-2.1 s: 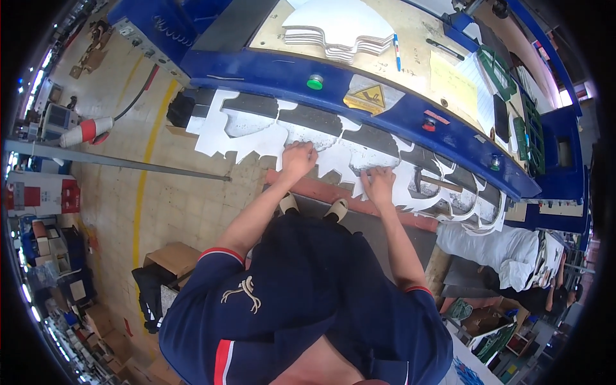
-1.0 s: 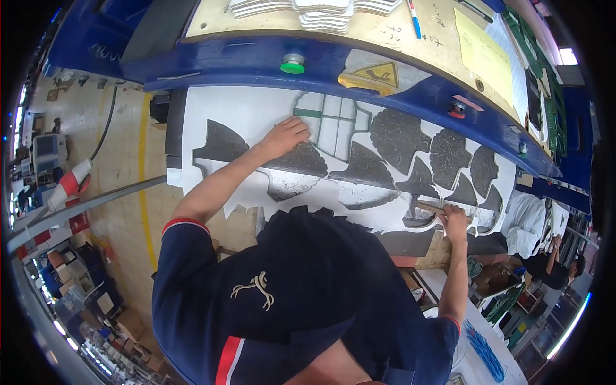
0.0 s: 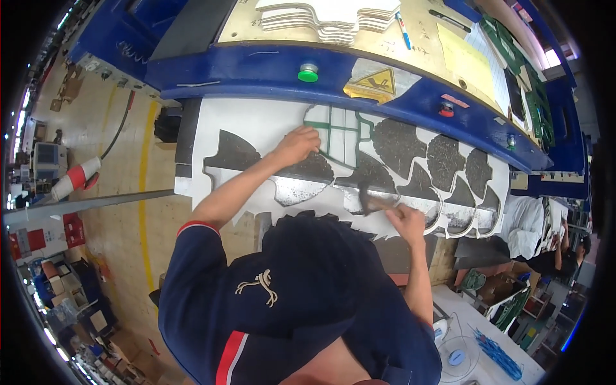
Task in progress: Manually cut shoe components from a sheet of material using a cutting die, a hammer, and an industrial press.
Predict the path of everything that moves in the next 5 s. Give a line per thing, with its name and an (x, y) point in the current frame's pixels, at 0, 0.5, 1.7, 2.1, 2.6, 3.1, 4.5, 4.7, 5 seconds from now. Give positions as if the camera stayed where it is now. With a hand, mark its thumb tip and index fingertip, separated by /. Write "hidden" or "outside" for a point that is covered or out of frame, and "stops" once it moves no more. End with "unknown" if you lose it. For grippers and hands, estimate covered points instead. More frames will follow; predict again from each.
green metal cutting die: (337, 132) (337, 148) (346, 146) (335, 145) (338, 149) (263, 119) (273, 120) stops
wooden-handled hammer: (377, 202) (352, 208) stops
white cut shoe piece bundle: (337, 135) (334, 151) (290, 165) (228, 187) (235, 184) (226, 186) (231, 184) stops
left hand: (317, 152)/(314, 150) (313, 178)/(313, 175) (262, 165)/(256, 161) (204, 178)/(196, 174) (220, 168)/(210, 162) (207, 160)/(202, 154) (249, 137)/(246, 114) unknown
right hand: (390, 212)/(398, 215) (325, 169)/(323, 161) (342, 163)/(338, 154) (333, 159)/(323, 150) (343, 151)/(332, 141) (266, 114)/(256, 107) (304, 126)/(311, 105) stops

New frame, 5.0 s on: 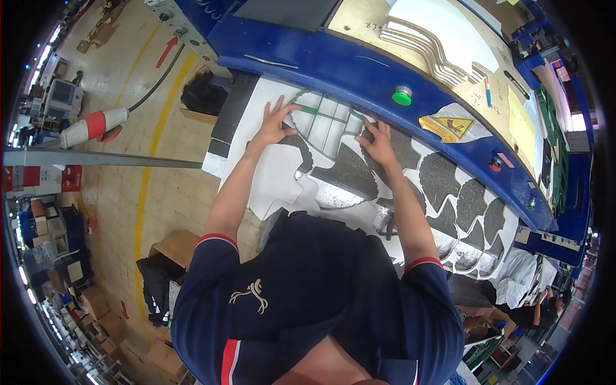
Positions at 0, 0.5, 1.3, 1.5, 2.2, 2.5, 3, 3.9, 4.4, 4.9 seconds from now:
wooden-handled hammer: (391, 227) (391, 227) (391, 227) (391, 227) (391, 227) (391, 227) (396, 226) (405, 225) (409, 235) (409, 235)
large white sheet with cut-outs: (375, 188) (375, 188) (375, 188) (375, 188) (375, 188) (375, 188) (375, 188) (378, 189) (393, 169) (388, 173)
dark sliding press cutting table: (356, 178) (356, 178) (356, 178) (356, 178) (356, 178) (356, 178) (356, 178) (356, 173) (369, 150) (372, 144)
left hand: (297, 133)/(300, 110) (296, 133)/(301, 109) (297, 133)/(302, 109) (295, 133)/(301, 109) (296, 133)/(301, 109) (298, 133)/(303, 109) (298, 133)/(302, 108) (325, 197)/(322, 194) (352, 184)/(343, 181) (358, 167)/(353, 168)
right hand: (357, 139)/(364, 121) (357, 140)/(364, 122) (359, 141)/(365, 123) (357, 141)/(363, 122) (358, 141)/(364, 123) (359, 141)/(366, 123) (362, 144)/(368, 127) (408, 233)/(413, 226) (400, 105)/(406, 116) (395, 137)/(395, 147)

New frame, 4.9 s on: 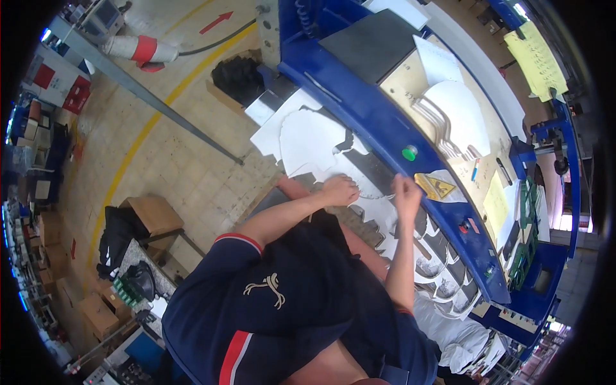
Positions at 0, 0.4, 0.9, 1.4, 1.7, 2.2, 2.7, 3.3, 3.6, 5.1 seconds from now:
green metal cutting die: (357, 137) (357, 137) (357, 137) (357, 137) (357, 139) (350, 141) (345, 145) (342, 155) (340, 153) (373, 187)
wooden-handled hammer: (416, 244) (416, 244) (405, 237) (395, 226) (372, 203) (362, 235) (365, 240) stops
large white sheet with cut-outs: (380, 206) (391, 208) (383, 212) (367, 217) stops
white cut shoe piece bundle: (310, 142) (310, 142) (310, 142) (310, 142) (310, 142) (310, 142) (310, 142) (310, 142) (310, 142) (281, 188)
white cut shoe piece bundle: hidden hidden hidden (339, 151) (343, 151) (345, 151) (345, 152) (339, 172) (335, 171) (289, 166)
dark sliding press cutting table: (373, 178) (381, 181) (373, 185) (352, 201) stops
left hand: (357, 193)/(351, 192) (356, 197)/(351, 195) (348, 207)/(341, 205) (330, 170)/(323, 183) (333, 170)/(326, 181) (336, 174)/(330, 186) (298, 151)/(302, 163) (332, 178)/(329, 151) (335, 176)/(331, 148) (273, 178)/(268, 173)
right hand: (398, 176)/(394, 185) (364, 212)/(368, 207) (407, 254)/(412, 245) (396, 250)/(400, 252) (365, 228)/(362, 235) (372, 239)/(376, 237) (321, 152)/(343, 130) (336, 159)/(338, 137) (335, 145)/(332, 137) (354, 185)/(362, 185)

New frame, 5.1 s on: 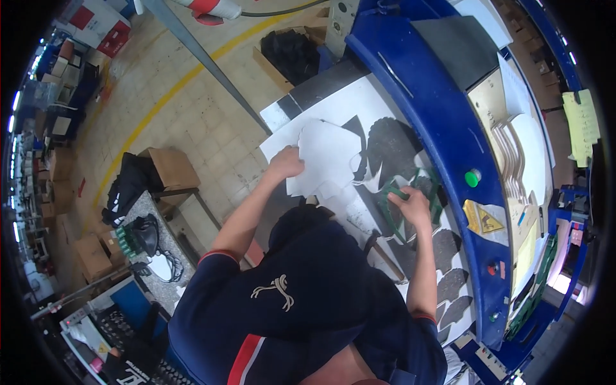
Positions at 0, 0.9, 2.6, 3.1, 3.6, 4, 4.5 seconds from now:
green metal cutting die: (411, 204) (413, 221) (413, 221) (413, 221) (407, 212) (410, 247) (517, 231)
white cut shoe piece bundle: (320, 185) (347, 254) hidden hidden hidden hidden hidden
white cut shoe piece bundle: (327, 154) (348, 246) hidden hidden hidden hidden hidden
left hand: (308, 163)/(303, 156) (317, 245)/(340, 238) (508, 127)/(531, 106) (510, 129)/(521, 116) (369, 199)/(372, 199) (345, 159)/(350, 158) (376, 247)/(383, 243)
right hand: (391, 195)/(399, 197) (366, 283)/(354, 239) (532, 206)/(544, 183) (517, 210)/(535, 206) (402, 225)/(408, 223) (415, 254)/(416, 254) (518, 242)/(518, 244)

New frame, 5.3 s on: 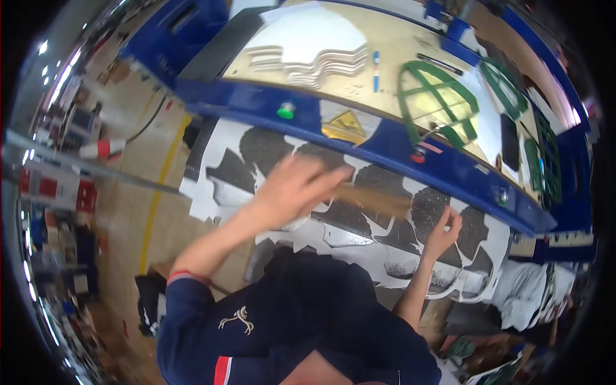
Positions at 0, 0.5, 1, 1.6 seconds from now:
wooden-handled hammer: (361, 196) (447, 68) (419, 73) (392, 79)
large white sheet with cut-outs: (351, 207) (351, 207) (365, 222) (345, 211)
left hand: (330, 190)/(349, 170) (422, 63)/(433, 60) (305, 179)/(293, 160) (296, 152)/(288, 151)
right hand: (446, 208)/(445, 205) (400, 225)/(398, 224) (444, 219)/(454, 219) (455, 215)/(457, 218)

